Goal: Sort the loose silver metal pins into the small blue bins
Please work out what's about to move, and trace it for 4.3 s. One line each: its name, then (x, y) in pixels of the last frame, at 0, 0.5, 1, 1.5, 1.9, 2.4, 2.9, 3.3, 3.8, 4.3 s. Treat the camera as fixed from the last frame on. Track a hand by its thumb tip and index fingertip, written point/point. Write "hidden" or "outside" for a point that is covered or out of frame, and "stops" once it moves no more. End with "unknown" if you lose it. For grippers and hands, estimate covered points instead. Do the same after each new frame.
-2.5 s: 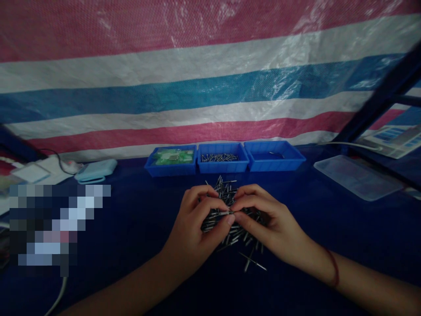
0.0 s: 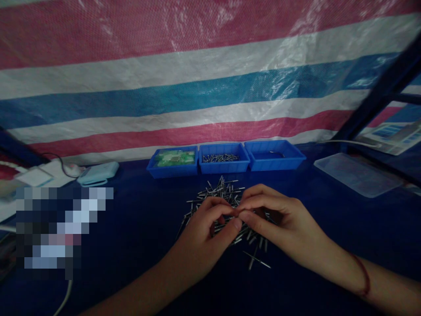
left hand: (239, 220)/(243, 220) (231, 215)/(233, 213) (232, 214)/(227, 220) (213, 191)/(216, 194) (204, 194)/(201, 192) (204, 199)/(202, 197) (205, 198)/(203, 200) (229, 209)/(231, 214) (235, 217)/(237, 216) (230, 215)/(230, 211)
right hand: (241, 215)/(236, 215) (242, 213)/(237, 212) (238, 220)/(230, 226) (273, 152)/(273, 151) (262, 172)/(259, 169) (256, 181)/(252, 178) (248, 193)/(244, 191) (238, 210)/(232, 208) (240, 213)/(234, 213) (240, 212)/(234, 212)

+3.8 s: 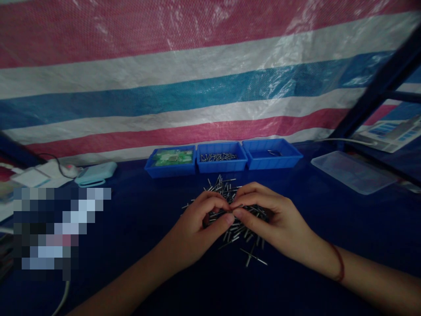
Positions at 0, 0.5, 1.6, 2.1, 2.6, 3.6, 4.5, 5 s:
silver metal pin: hidden hidden hidden hidden hidden (207, 217) (212, 225) (209, 229)
left hand: (232, 215)/(234, 215) (226, 213)/(227, 209) unknown
right hand: (236, 211)/(230, 211) (236, 210)/(231, 210) (270, 149)/(270, 142) (262, 160)/(262, 151) (243, 190)/(238, 184) (210, 220)/(202, 217) (224, 225)/(219, 226) (220, 232)/(214, 233)

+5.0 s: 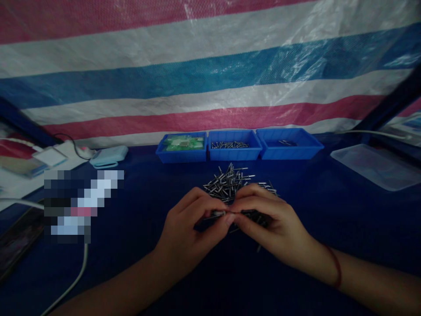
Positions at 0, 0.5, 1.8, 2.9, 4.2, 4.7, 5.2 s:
silver metal pin: (224, 212) (274, 136) hidden hidden hidden hidden hidden
silver metal pin: hidden hidden hidden (234, 207) (235, 185) (286, 139) hidden
left hand: (225, 214)/(226, 214) (215, 203)/(215, 190) (206, 197)/(206, 197) (227, 209)/(235, 211) (222, 206)/(220, 199) (208, 192)/(211, 187) (204, 185)/(205, 181)
right hand: (235, 216)/(229, 216) (284, 145)/(279, 149) (254, 186)/(246, 184) (240, 209)/(237, 207) (250, 187)/(242, 189) (291, 140)/(289, 139) (265, 166)/(260, 160)

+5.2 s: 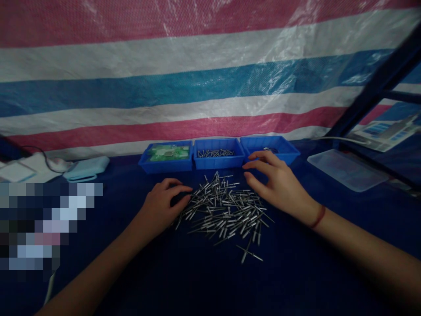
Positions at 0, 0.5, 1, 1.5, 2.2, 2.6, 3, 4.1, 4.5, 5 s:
silver metal pin: hidden (205, 195) (227, 203) (226, 210) (221, 210) (218, 208) (222, 195) hidden hidden hidden
silver metal pin: hidden hidden hidden hidden hidden hidden hidden hidden (206, 192) (221, 209)
left hand: (189, 195)/(191, 191) (203, 197)/(206, 199) (225, 207)/(230, 205) (228, 215)/(234, 213) (226, 212)/(227, 212) (221, 212)/(221, 207) (222, 212)/(212, 192) (194, 188)/(193, 189) (203, 193)/(207, 197) (222, 213)/(225, 215)
right hand: (247, 174)/(242, 168) (230, 201)/(223, 192) (232, 203)/(225, 203) (230, 208)/(227, 208) (230, 209)/(224, 206) (230, 207)/(227, 204) (237, 192)/(233, 201) (245, 176)/(241, 171) (232, 196)/(224, 193) (227, 211)/(222, 211)

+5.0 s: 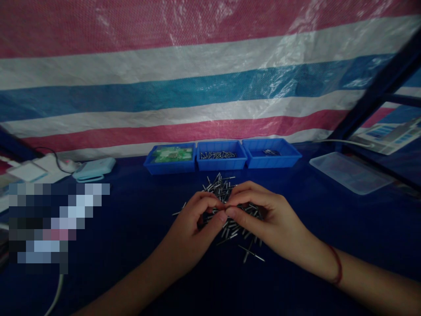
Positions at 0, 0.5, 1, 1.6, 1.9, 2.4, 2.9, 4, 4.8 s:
silver metal pin: (224, 209) (226, 212) (220, 211) (258, 145) hidden hidden hidden hidden hidden
silver metal pin: hidden hidden hidden hidden hidden (180, 214) (189, 207) (219, 206) (221, 210)
left hand: (224, 213)/(227, 215) (227, 216)/(232, 218) (217, 213)/(220, 211) (207, 202)/(208, 193) (183, 192)/(186, 192) (179, 218)/(174, 223) (185, 209)/(186, 210) (211, 209)/(215, 205) (211, 208)/(217, 205)
right hand: (229, 210)/(225, 211) (230, 212)/(227, 212) (232, 210)/(227, 209) (269, 150)/(263, 153) (267, 155)/(267, 150) (254, 170)/(251, 165) (242, 189)/(236, 184) (226, 207)/(218, 218) (223, 211)/(219, 216)

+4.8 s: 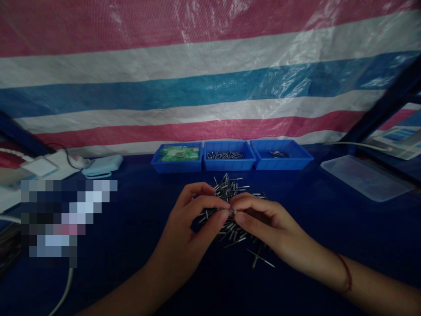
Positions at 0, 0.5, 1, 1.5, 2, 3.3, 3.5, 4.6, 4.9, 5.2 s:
silver metal pin: (232, 212) (235, 206) (263, 161) hidden hidden hidden hidden hidden hidden hidden
silver metal pin: hidden hidden hidden hidden hidden (233, 218) (229, 217) (270, 153) hidden hidden
left hand: (221, 210)/(227, 207) (217, 209)/(223, 206) (211, 203)/(220, 194) (192, 183)/(196, 178) (191, 199)/(194, 199) (231, 223)/(234, 223) (229, 221)/(230, 218) (213, 206)/(216, 197) (192, 195)/(195, 194) (201, 213)/(197, 212)
right hand: (234, 214)/(229, 218) (243, 211)/(241, 206) (276, 163)/(272, 165) (288, 150)/(284, 151) (276, 162)/(271, 164) (241, 219)/(235, 217) (242, 217)/(236, 216) (279, 152)/(279, 147) (273, 162)/(270, 159) (262, 176)/(256, 171)

